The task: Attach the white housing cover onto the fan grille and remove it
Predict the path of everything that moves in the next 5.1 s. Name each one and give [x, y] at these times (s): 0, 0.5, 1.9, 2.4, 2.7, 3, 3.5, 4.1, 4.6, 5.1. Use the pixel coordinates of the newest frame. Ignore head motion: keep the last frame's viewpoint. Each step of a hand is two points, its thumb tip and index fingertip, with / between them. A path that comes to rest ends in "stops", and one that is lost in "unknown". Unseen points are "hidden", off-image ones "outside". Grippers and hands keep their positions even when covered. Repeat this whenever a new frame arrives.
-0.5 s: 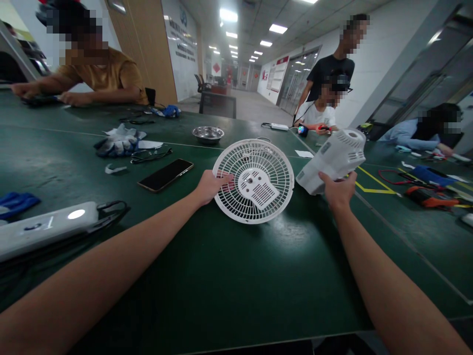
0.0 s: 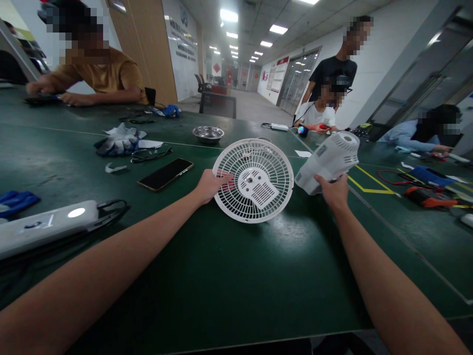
white round fan grille with motor: [253, 181] [253, 181] [252, 181] [253, 180] [253, 181] [254, 181] [253, 181] [252, 177] [242, 197] [241, 198]
stack of white housing covers: [327, 163] hidden [342, 166] [340, 165] [335, 168] [331, 171] stops
white vented housing cover: hidden hidden hidden hidden hidden [363, 149] [294, 177] [276, 170] [276, 170] [277, 174]
left hand: [233, 175]/[232, 175] [233, 175]/[232, 174] [233, 176]/[232, 175] [233, 175]/[232, 176] [234, 175]/[233, 175] [233, 175]/[232, 175] [233, 175]/[232, 175] [231, 169]/[231, 172] [221, 159]/[229, 177] [227, 171]/[228, 175]

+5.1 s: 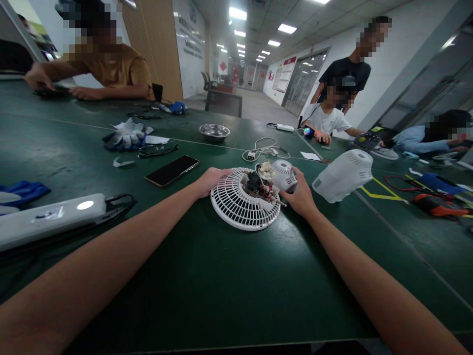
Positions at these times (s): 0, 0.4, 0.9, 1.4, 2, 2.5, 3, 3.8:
white round fan grille with motor: [246, 198] [246, 198] [245, 205] [244, 212] [244, 210] [252, 210] [252, 211] [251, 195]
white vented housing cover: [284, 176] [290, 168] [264, 179] [263, 182] [263, 182] [263, 180] [264, 181] [269, 173]
left hand: [233, 171]/[235, 174] [233, 168]/[237, 167] [247, 174]/[252, 170] [252, 198]/[253, 182] [252, 198]/[253, 180] [255, 208]/[260, 153] [255, 204]/[263, 161] [234, 166]/[235, 168]
right hand: [279, 189]/[291, 167] [304, 172]/[292, 168] [267, 198]/[278, 167] [267, 200]/[274, 165] [263, 200]/[274, 163] [268, 204]/[276, 167] [270, 205]/[272, 168] [270, 197]/[285, 165]

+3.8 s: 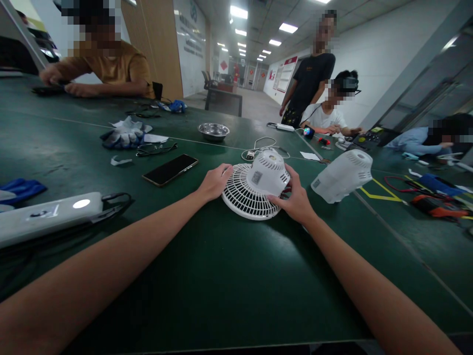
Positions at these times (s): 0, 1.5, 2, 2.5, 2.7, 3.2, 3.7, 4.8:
white round fan grille with motor: [250, 194] [267, 182] stops
stack of white housing covers: [342, 176] [342, 176] [342, 176] [342, 172] [357, 147] [341, 164] [344, 170] [339, 175]
white vented housing cover: [268, 173] [279, 176] [306, 173] [306, 175] [306, 175] hidden hidden hidden
left hand: [233, 166]/[234, 167] [246, 180]/[244, 181] stops
right hand: [269, 197]/[284, 165] [287, 178]/[284, 175] [306, 180]/[315, 175] [325, 186]/[345, 183] [325, 166]/[353, 163] [324, 178]/[345, 174] [347, 169]/[366, 165] [290, 191]/[298, 184]

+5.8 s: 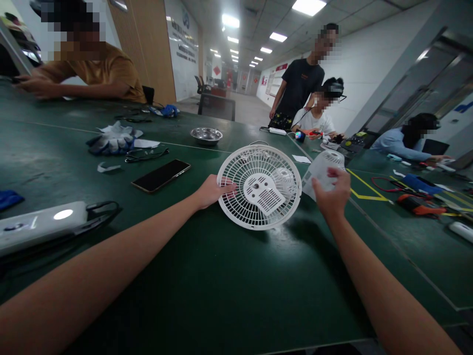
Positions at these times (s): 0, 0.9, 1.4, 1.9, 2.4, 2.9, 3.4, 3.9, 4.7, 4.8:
white round fan grille with motor: [259, 186] [260, 178] [241, 201] [241, 202] [240, 208] [238, 216] [237, 217] stops
white vented housing cover: [282, 182] [282, 182] [282, 182] [281, 180] [257, 181] [257, 186] [257, 187] stops
left hand: [238, 186]/[237, 187] [224, 165]/[230, 175] [229, 178]/[234, 180] [228, 176]/[228, 175] [234, 185]/[244, 172] [245, 196]/[246, 184] [248, 198]/[245, 188] [247, 206]/[249, 186] [245, 208]/[251, 185] [244, 209]/[251, 184]

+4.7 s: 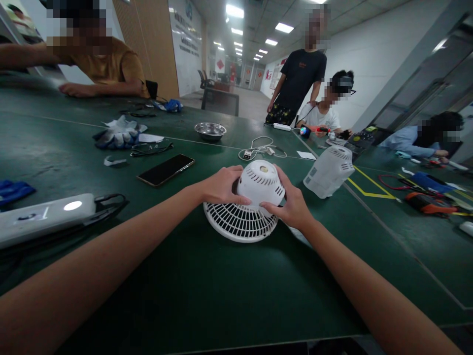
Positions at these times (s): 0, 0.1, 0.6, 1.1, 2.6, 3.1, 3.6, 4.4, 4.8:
white round fan grille with motor: [240, 214] [240, 214] [249, 211] [249, 210] [259, 181] [252, 179] stops
stack of white housing covers: [329, 172] [329, 172] [329, 172] [329, 172] [329, 172] [329, 172] [337, 169] [323, 163] [338, 169]
white vented housing cover: [260, 184] [260, 184] [261, 180] [261, 181] [272, 177] [304, 180] [304, 182] hidden hidden
left hand: [250, 203]/[256, 181] [248, 204]/[256, 179] [251, 207]/[259, 153] [252, 206]/[261, 163] [241, 173]/[238, 173] [234, 173]/[232, 172] stops
right hand: [260, 205]/[273, 162] [259, 205]/[273, 162] [265, 205]/[274, 165] [268, 207]/[270, 167] [282, 180]/[275, 172] [303, 183]/[312, 170] [321, 180]/[342, 175] [312, 174]/[334, 169] [332, 177]/[352, 172]

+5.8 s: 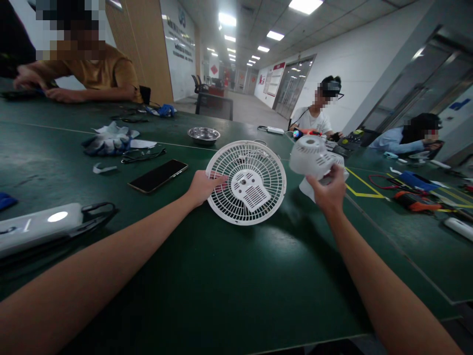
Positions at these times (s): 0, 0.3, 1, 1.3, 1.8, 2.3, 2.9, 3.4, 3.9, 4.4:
white round fan grille with motor: [246, 182] [246, 183] [245, 179] [252, 177] [235, 201] [236, 201] [235, 203] [234, 212] stops
white vented housing cover: [310, 157] [286, 178] [279, 177] [279, 177] [279, 177] [278, 177] [253, 181] stops
left hand: [228, 177]/[226, 177] [228, 178]/[226, 176] [226, 173]/[224, 175] [201, 154]/[218, 170] [224, 179]/[229, 180] [224, 179]/[228, 179] [225, 178]/[226, 178] [241, 197]/[243, 180] [239, 202]/[242, 186] [239, 198]/[244, 180]
right hand: [307, 175]/[326, 164] [278, 187]/[289, 183] [267, 184]/[254, 188] [277, 183]/[274, 168] [258, 202]/[264, 176] [278, 185]/[290, 172] [258, 198]/[269, 169] [260, 199]/[264, 172] [256, 203]/[261, 171] [252, 201]/[263, 166]

